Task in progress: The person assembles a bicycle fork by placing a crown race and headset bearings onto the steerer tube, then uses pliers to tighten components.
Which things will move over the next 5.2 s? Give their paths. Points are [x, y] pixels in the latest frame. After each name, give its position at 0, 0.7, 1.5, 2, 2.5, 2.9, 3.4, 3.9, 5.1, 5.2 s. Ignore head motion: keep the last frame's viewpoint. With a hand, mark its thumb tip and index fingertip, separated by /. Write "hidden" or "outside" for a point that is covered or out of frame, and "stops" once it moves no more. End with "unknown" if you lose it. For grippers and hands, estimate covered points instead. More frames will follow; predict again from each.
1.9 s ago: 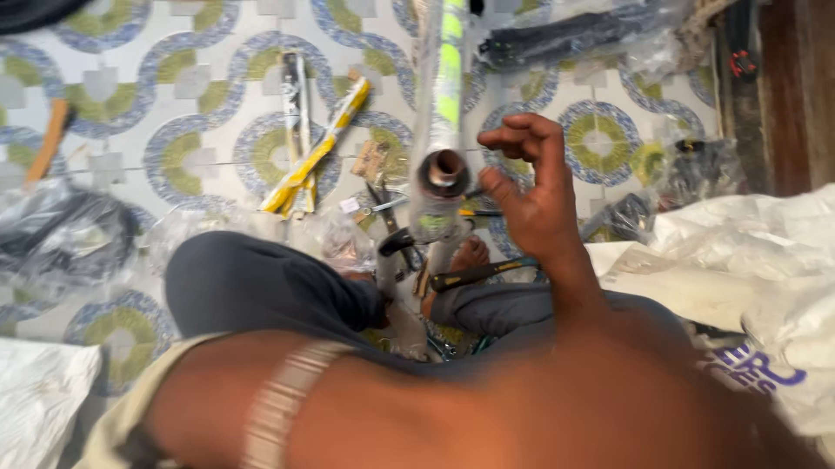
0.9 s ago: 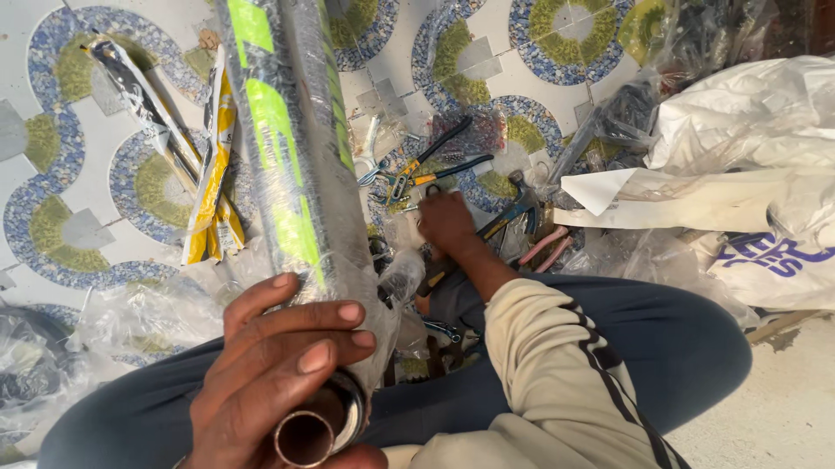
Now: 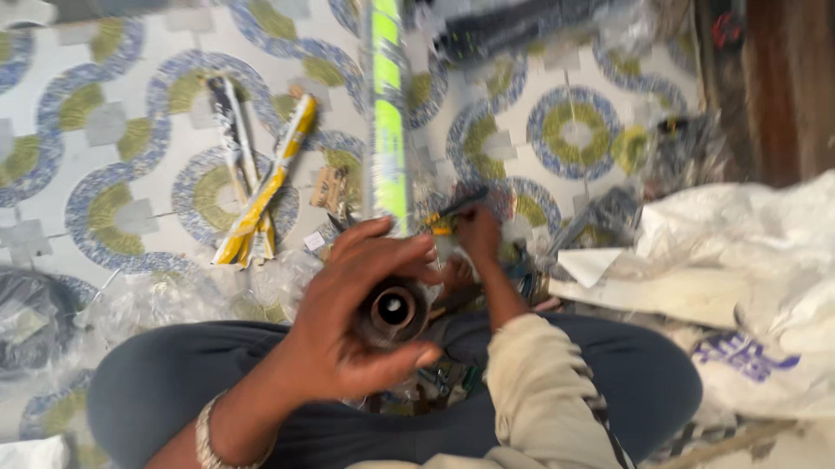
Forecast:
plastic-wrapped bicycle frame with neon green lettering and fork: [388, 117] [382, 88] [384, 69] [382, 76] [383, 68] stops
black headset locknut: hidden [478, 232] [387, 217] [386, 224] [394, 229] [402, 242] [451, 252] [432, 252] stops
thin dark headset washer: hidden [478, 246] [450, 250] [437, 245] [428, 252] [422, 267] hidden hidden hidden hidden
left hand: [430, 356]/[422, 240] [468, 271]/[449, 252] [388, 217]/[404, 185] [389, 223]/[385, 199] [396, 225]/[376, 217] [393, 241]/[379, 235] [404, 250]/[418, 228] [401, 248]/[408, 204] [405, 257]/[407, 212] [404, 254]/[407, 213]
right hand: [453, 194]/[459, 191] [492, 244]/[494, 218] [475, 272]/[474, 225] [461, 240]/[455, 214] [429, 279]/[430, 225] [437, 291]/[451, 210] [428, 294]/[436, 235] [418, 294]/[409, 230] stops

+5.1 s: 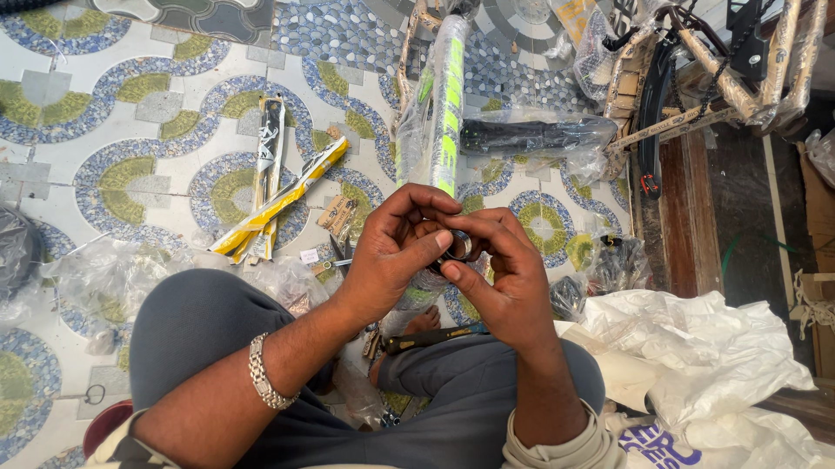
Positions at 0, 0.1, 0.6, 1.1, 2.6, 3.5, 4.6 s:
left hand: [443, 236]/[450, 208] [443, 235]/[449, 209] [441, 232]/[449, 211] [434, 252]/[446, 222] [452, 240]/[452, 208] [439, 237]/[447, 205] [445, 240]/[451, 205]

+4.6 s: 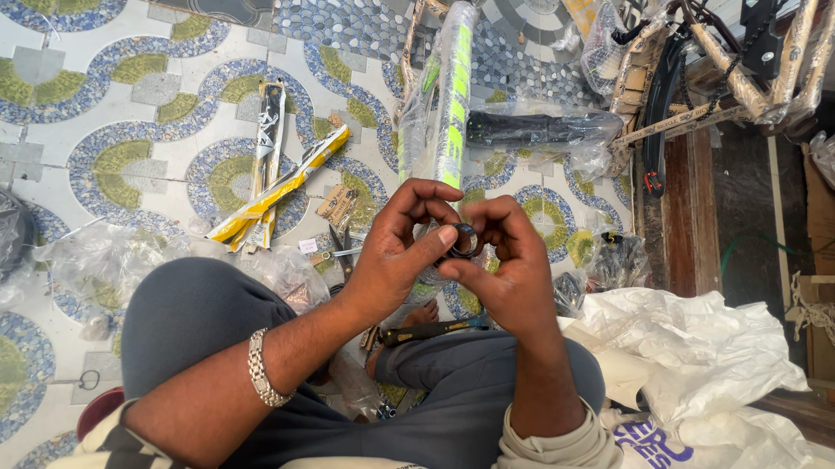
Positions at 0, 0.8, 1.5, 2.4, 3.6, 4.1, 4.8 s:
left hand: [449, 232]/[456, 196] [439, 239]/[454, 198] [440, 231]/[451, 188] [444, 229]/[455, 193] [408, 215]/[436, 179] [462, 277]/[435, 180] [449, 248]/[426, 187]
right hand: [444, 273]/[466, 217] [440, 265]/[459, 221] [449, 262]/[458, 215] [441, 264]/[470, 224] [540, 259]/[511, 197] [548, 274]/[493, 210] [539, 267]/[489, 206]

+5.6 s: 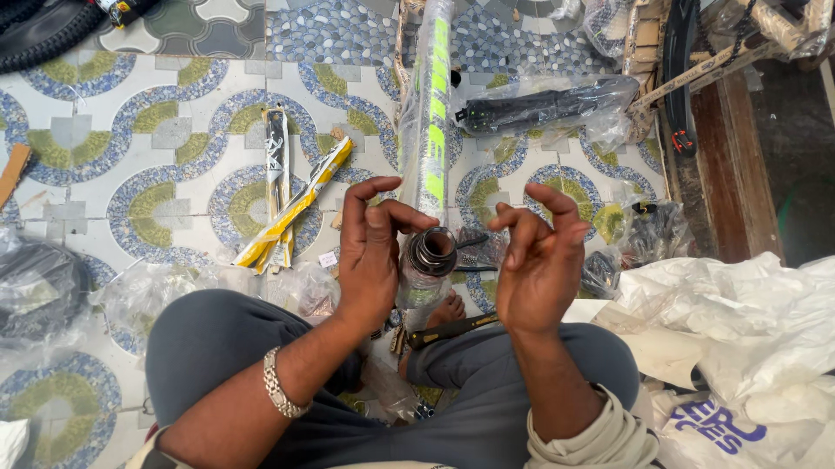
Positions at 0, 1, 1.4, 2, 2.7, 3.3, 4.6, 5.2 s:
plastic-wrapped bicycle frame with neon green lettering and fork: [433, 109] [438, 106] [439, 109] [441, 107] [436, 112] [417, 116] [424, 106] [429, 103]
left hand: [400, 223]/[402, 189] [382, 207]/[388, 184] [393, 208]/[394, 180] [365, 209]/[394, 179] [382, 210]/[404, 178] [411, 243]/[446, 190] [486, 290]/[481, 222] [478, 288]/[475, 228]
right hand: [556, 237]/[496, 186] [532, 256]/[475, 216] [543, 236]/[492, 187] [507, 280]/[459, 214] [444, 274]/[441, 227] [461, 269]/[422, 250] [445, 288]/[423, 232] [430, 289]/[417, 225]

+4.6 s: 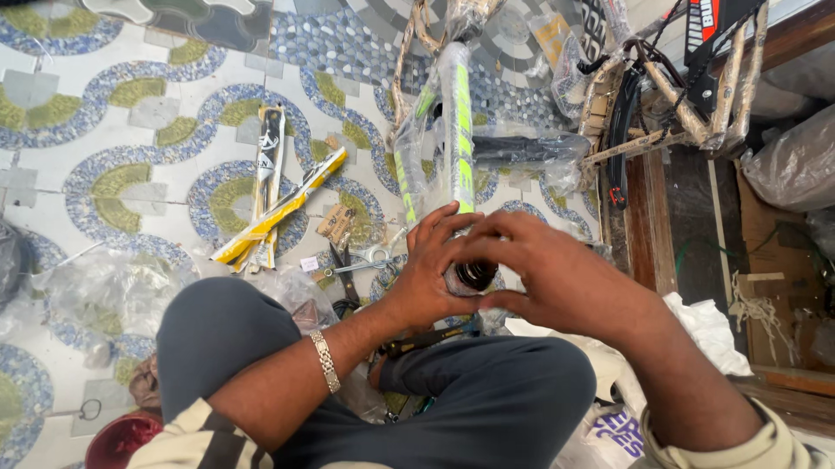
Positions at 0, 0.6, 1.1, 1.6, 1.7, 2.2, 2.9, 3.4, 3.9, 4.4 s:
right hand: [475, 299]/[458, 251] [470, 299]/[461, 245] [473, 285]/[485, 251] [468, 279]/[488, 248] [477, 281]/[476, 252] [473, 290]/[466, 238] [475, 260]/[481, 229] [478, 284]/[465, 236] [486, 264]/[487, 219] [477, 281]/[464, 240]

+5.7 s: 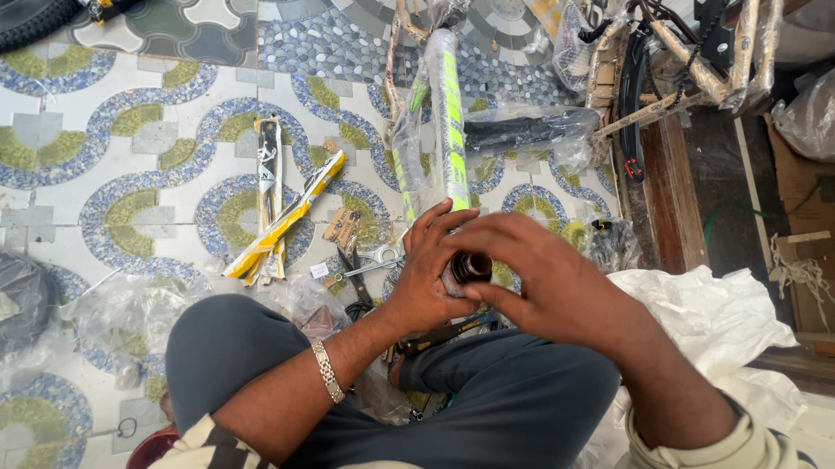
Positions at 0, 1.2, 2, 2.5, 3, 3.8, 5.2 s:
plastic-wrapped bicycle frame with neon green lettering and fork: [447, 130] [477, 212] hidden hidden [441, 222] [462, 166] [446, 164]
black headset locknut: [474, 266] [450, 269] hidden hidden hidden [420, 272] [437, 253]
large black open-ended wrench: hidden hidden [428, 406] [428, 406] [430, 397] hidden [667, 377]
left hand: [482, 298]/[483, 243] [460, 293]/[449, 253] unknown
right hand: [469, 289]/[454, 243] [510, 278]/[506, 266] [531, 422]/[524, 423] [445, 404]/[459, 401] [417, 394]/[427, 406] [478, 378]/[480, 386] [672, 361]/[672, 353]

